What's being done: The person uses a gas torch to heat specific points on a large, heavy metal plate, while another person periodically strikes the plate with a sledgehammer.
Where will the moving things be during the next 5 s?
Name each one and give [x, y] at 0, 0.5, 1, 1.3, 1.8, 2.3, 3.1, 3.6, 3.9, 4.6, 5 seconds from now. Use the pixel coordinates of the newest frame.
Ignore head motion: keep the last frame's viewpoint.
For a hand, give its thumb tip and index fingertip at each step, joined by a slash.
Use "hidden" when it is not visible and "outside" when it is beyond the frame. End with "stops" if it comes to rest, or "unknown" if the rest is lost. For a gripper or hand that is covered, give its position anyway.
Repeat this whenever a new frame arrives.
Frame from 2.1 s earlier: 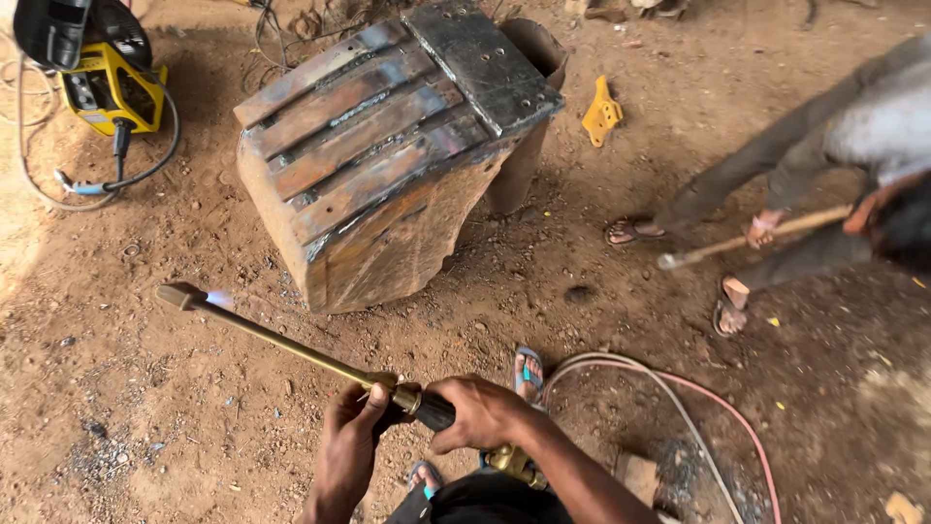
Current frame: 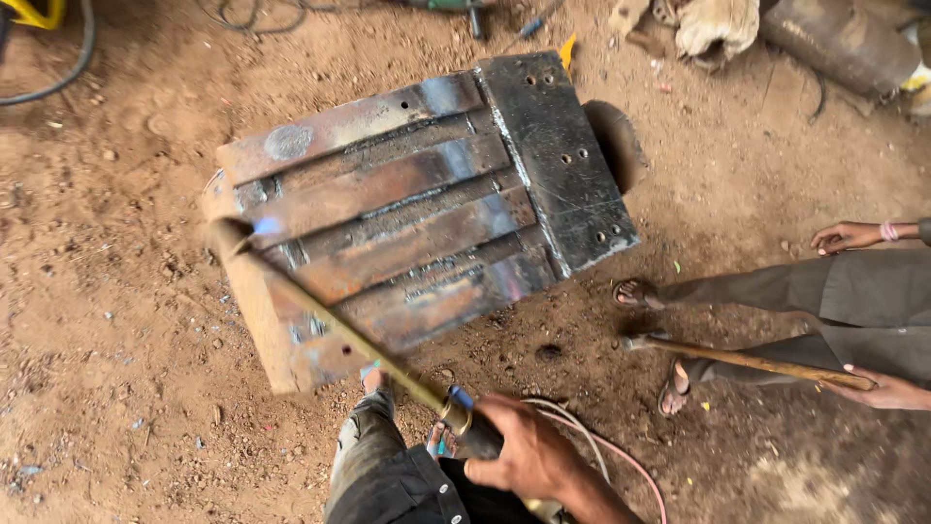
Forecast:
brass gas torch with black grip: [419, 389] [556, 305] [563, 329] [580, 287] [442, 258] [268, 201] [412, 199] [413, 194] [422, 202] [453, 224] [431, 206]
right hand: [472, 463]/[477, 428] [543, 358]/[547, 351] [553, 384]/[552, 369] [557, 317]/[558, 313] [418, 290]/[424, 288] [285, 266]/[319, 278] [453, 293]/[461, 291] [584, 385]/[589, 394] [586, 379]/[589, 385] [579, 379]/[580, 382] [574, 381]/[574, 384]

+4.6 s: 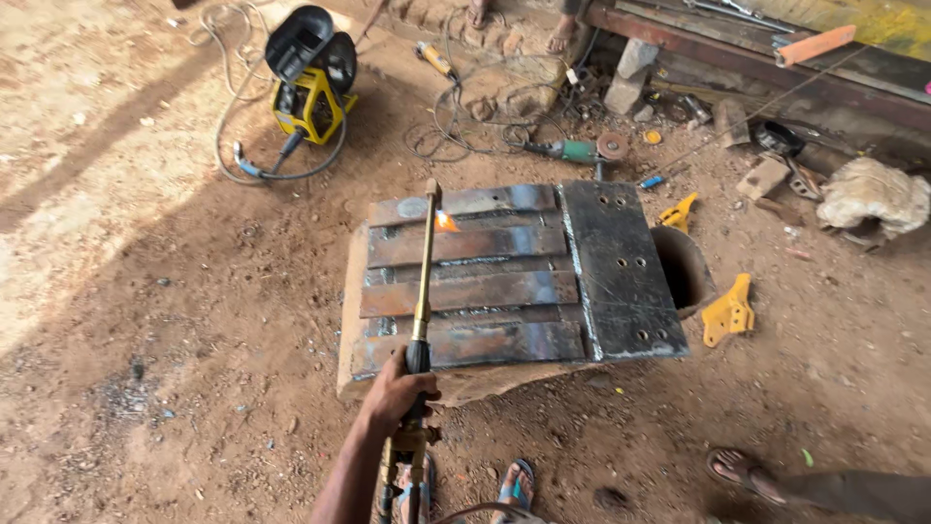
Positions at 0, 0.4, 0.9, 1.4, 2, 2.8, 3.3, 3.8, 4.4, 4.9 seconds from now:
brass gas torch with black grip: [420, 323] [400, 300] [386, 275] [383, 291] [387, 283] [386, 298] [382, 291] [387, 291] [413, 263] [408, 247]
left hand: [434, 384]/[421, 354] [411, 359]/[403, 333] [401, 326]/[392, 306] [393, 344]/[388, 312] [396, 339]/[389, 305] [394, 354]/[385, 321] [395, 346]/[384, 308] [397, 347]/[392, 324] [416, 301]/[425, 300] [407, 266]/[421, 280]
right hand: [566, 505]/[570, 506] [558, 506]/[562, 506] [558, 511]/[563, 515] [558, 514]/[563, 511] [552, 510]/[556, 505] [547, 511]/[552, 516] [487, 440]/[489, 442] [376, 304]/[395, 330] [418, 284]/[414, 293] [423, 262]/[422, 282]

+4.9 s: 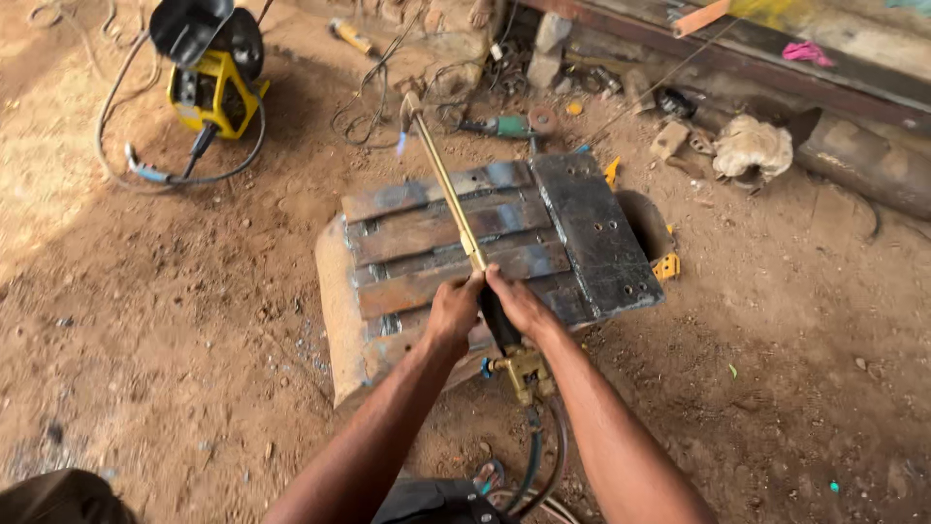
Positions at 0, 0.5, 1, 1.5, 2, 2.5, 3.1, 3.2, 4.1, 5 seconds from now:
brass gas torch with black grip: [471, 250] [462, 222] [462, 220] [477, 244] [463, 232] [473, 256] [463, 240] [462, 237] [464, 244] [468, 260]
left hand: [480, 269]/[488, 281] [466, 243]/[478, 256] [463, 243]/[474, 257] [482, 272]/[489, 288] [465, 253]/[475, 270] [475, 280]/[486, 295] [465, 261]/[476, 279] [463, 259]/[474, 277] [464, 266]/[472, 283] [468, 283]/[477, 297]
right hand: [495, 263]/[482, 283] [476, 231]/[473, 260] [473, 230]/[472, 257] [491, 258]/[489, 299] [474, 241]/[475, 280] [487, 270]/[489, 305] [471, 248]/[474, 286] [470, 247]/[474, 282] [477, 259]/[480, 294] [479, 274]/[483, 301]

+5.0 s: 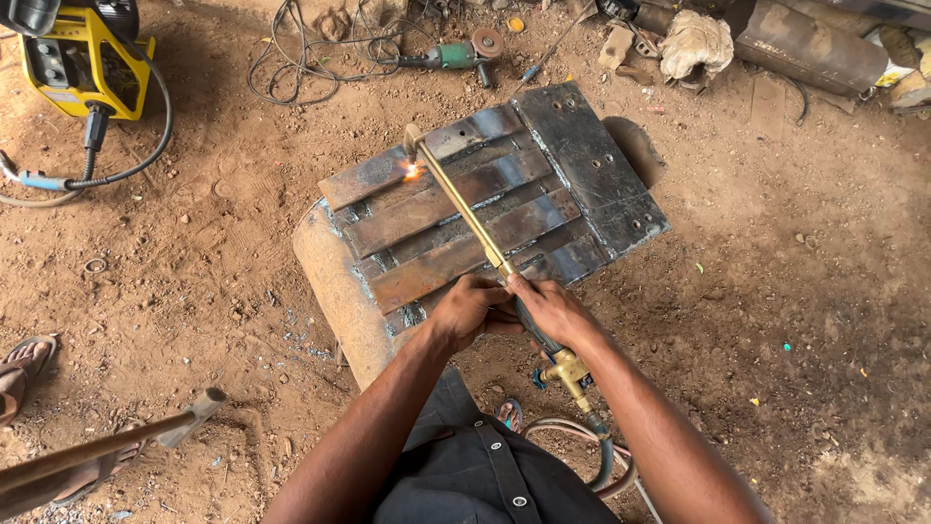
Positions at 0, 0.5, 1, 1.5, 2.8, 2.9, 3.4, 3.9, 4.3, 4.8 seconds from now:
brass gas torch with black grip: [498, 261] [476, 234] [491, 253] [486, 246] [482, 243] [480, 236] [489, 249] [490, 251] [477, 233] [494, 265]
left hand: [509, 288]/[518, 298] [486, 262]/[498, 272] [501, 279]/[512, 289] [497, 271]/[507, 283] [494, 272]/[504, 281] [490, 265]/[502, 274] [500, 273]/[511, 285] [500, 278]/[510, 288] [486, 260]/[497, 268] [505, 292]/[516, 302]
right hand: [516, 275]/[514, 295] [491, 249]/[499, 278] [513, 269]/[513, 295] [502, 261]/[504, 287] [498, 259]/[503, 283] [497, 253]/[501, 279] [505, 264]/[507, 287] [506, 268]/[510, 292] [492, 249]/[497, 277] [510, 283]/[510, 304]

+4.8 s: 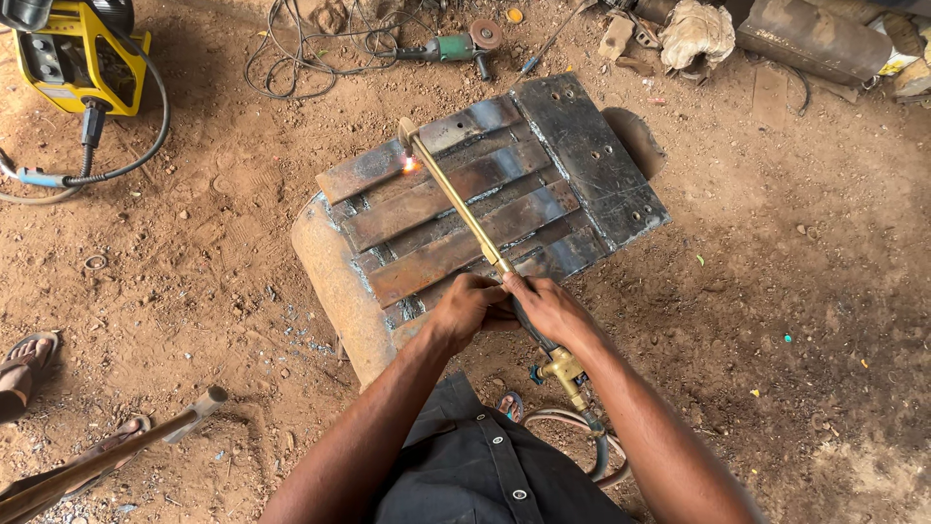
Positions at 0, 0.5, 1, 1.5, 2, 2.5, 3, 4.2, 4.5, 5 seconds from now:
brass gas torch with black grip: [495, 258] [482, 233] [481, 236] [493, 255] [478, 226] [493, 251] [486, 237] [475, 234] [485, 228] [484, 230]
left hand: [505, 284]/[517, 295] [490, 261]/[501, 273] [490, 263]/[503, 274] [502, 281]/[512, 292] [487, 254]/[499, 264] [505, 279]/[515, 291] [495, 261]/[505, 273] [500, 243]/[501, 259] [511, 237]/[509, 254] [510, 237]/[509, 257]
right hand: [510, 275]/[510, 297] [496, 251]/[502, 277] [496, 254]/[504, 280] [507, 272]/[507, 292] [493, 246]/[498, 269] [509, 270]/[509, 291] [499, 253]/[503, 277] [574, 384]/[571, 396] [585, 415]/[577, 423] [592, 426]/[585, 430]

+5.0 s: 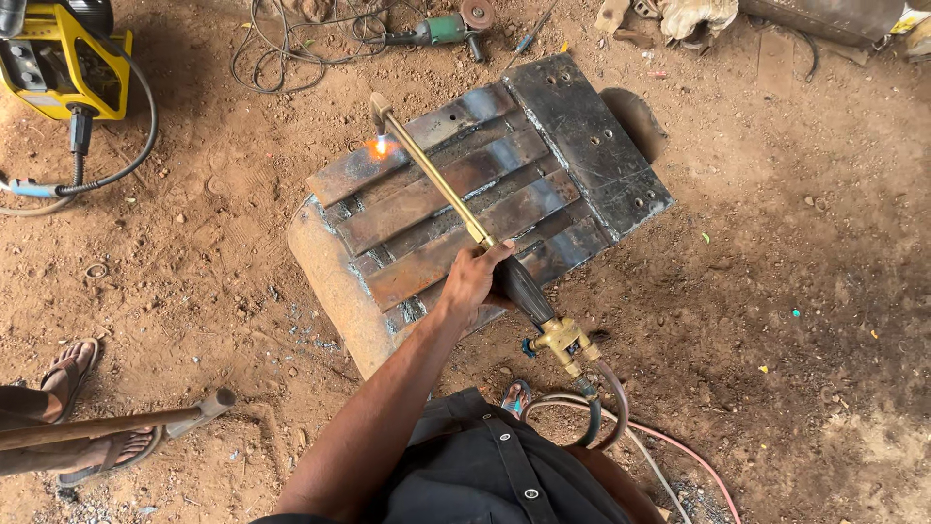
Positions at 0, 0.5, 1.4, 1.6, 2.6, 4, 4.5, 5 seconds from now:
brass gas torch with black grip: [480, 236] [482, 240] [473, 233] [471, 231] [471, 249] [467, 236] [480, 256] [469, 233]
left hand: [507, 242]/[508, 262] [506, 249]/[508, 264] [495, 239]/[505, 264] [490, 234]/[500, 264] [489, 249]/[502, 280] [483, 238]/[490, 265] [500, 262]/[506, 288] [486, 236]/[491, 262]
right hand: [600, 435]/[593, 437] [595, 421]/[589, 420] [500, 254]/[498, 279] [494, 250]/[500, 283] [493, 263]/[503, 302] [483, 297]/[494, 295] [501, 318]/[506, 315] [484, 294]/[492, 289]

